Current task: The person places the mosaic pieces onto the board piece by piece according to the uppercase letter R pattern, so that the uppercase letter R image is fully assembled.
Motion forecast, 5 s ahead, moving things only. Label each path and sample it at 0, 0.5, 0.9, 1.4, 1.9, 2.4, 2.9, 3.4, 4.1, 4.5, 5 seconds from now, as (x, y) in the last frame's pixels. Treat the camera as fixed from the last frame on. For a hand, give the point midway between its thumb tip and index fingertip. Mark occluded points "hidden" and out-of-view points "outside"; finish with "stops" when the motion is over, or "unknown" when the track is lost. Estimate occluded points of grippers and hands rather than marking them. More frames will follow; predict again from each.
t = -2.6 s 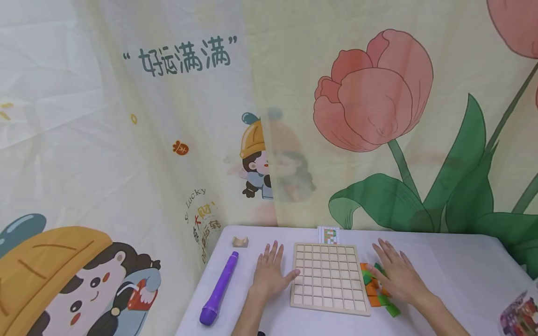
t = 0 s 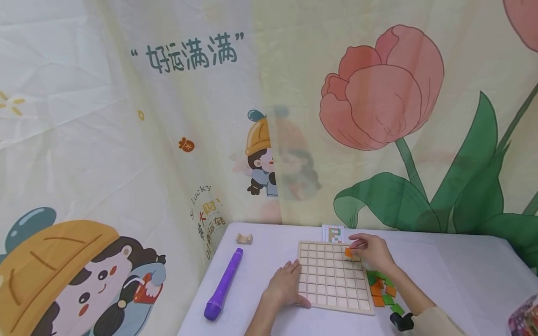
orange square tile: (348, 253) (338, 252) (331, 251) (323, 252) stops
right hand: (350, 247) (339, 246) (331, 245) (323, 245) (320, 249) (320, 247) (338, 243) (361, 249) (374, 265) (378, 274) (378, 273)

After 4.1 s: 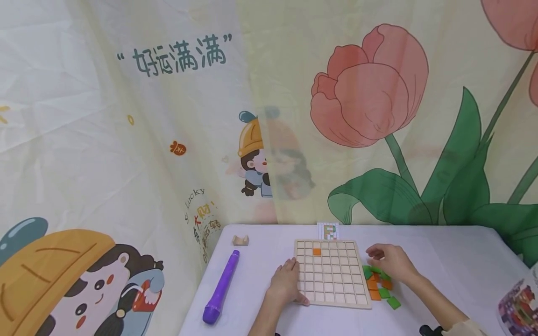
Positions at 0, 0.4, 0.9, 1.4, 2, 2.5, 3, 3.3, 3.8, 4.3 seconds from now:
light green square tile: (376, 269) (375, 267) (375, 267) (369, 263) (359, 257) (347, 255) (336, 252) (330, 252) (325, 251) (325, 252)
right hand: (368, 259) (373, 267) (373, 267) (370, 259) (359, 253) (347, 250) (334, 247) (328, 247) stops

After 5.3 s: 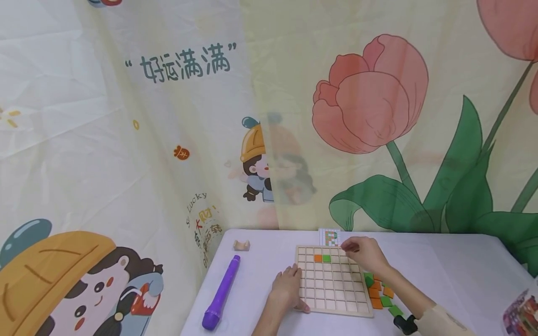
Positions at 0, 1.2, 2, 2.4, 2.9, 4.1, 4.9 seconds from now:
orange square tile: hidden (377, 275) (377, 272) (369, 267) (356, 260) (335, 258) (335, 258)
right hand: (344, 251) (377, 276) (377, 268) (370, 261) (356, 256) (335, 252) (337, 255)

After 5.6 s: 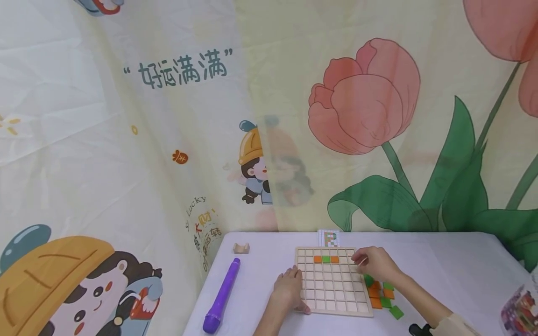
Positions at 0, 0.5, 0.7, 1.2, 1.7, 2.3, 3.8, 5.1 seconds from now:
dark green quarter-circle tile: (369, 283) (368, 280) (368, 279) (367, 275) (361, 272) (355, 265) (342, 259) (343, 260)
right hand: (355, 267) (364, 281) (365, 281) (363, 277) (359, 268) (355, 260) (343, 256) (357, 258)

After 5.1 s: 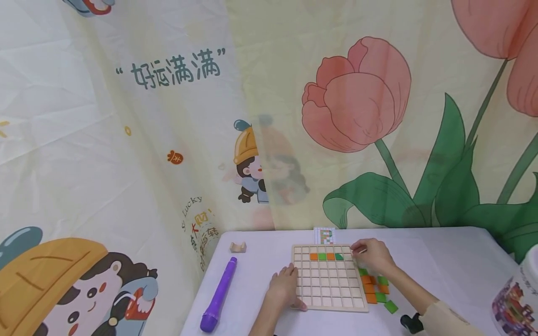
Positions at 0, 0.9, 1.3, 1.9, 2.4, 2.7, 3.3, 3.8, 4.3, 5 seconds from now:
light green square tile: (363, 272) (363, 272) (363, 272) (360, 269) (350, 264) (345, 263) (340, 264) stops
right hand: (352, 254) (360, 272) (362, 269) (358, 264) (348, 259) (343, 258) (338, 260) (339, 262) (347, 258) (361, 268)

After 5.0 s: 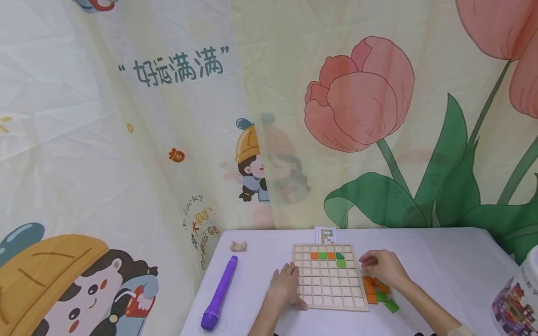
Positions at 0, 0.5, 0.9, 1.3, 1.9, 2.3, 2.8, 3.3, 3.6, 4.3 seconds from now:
dark green quarter-circle tile: (377, 258) (377, 258) (377, 258) (378, 256) (375, 258) (374, 258) (366, 260) (351, 263) (346, 267) (341, 270)
right hand: (362, 267) (376, 271) (378, 261) (375, 258) (373, 259) (373, 257) (364, 255) (352, 259) (347, 262) (343, 267)

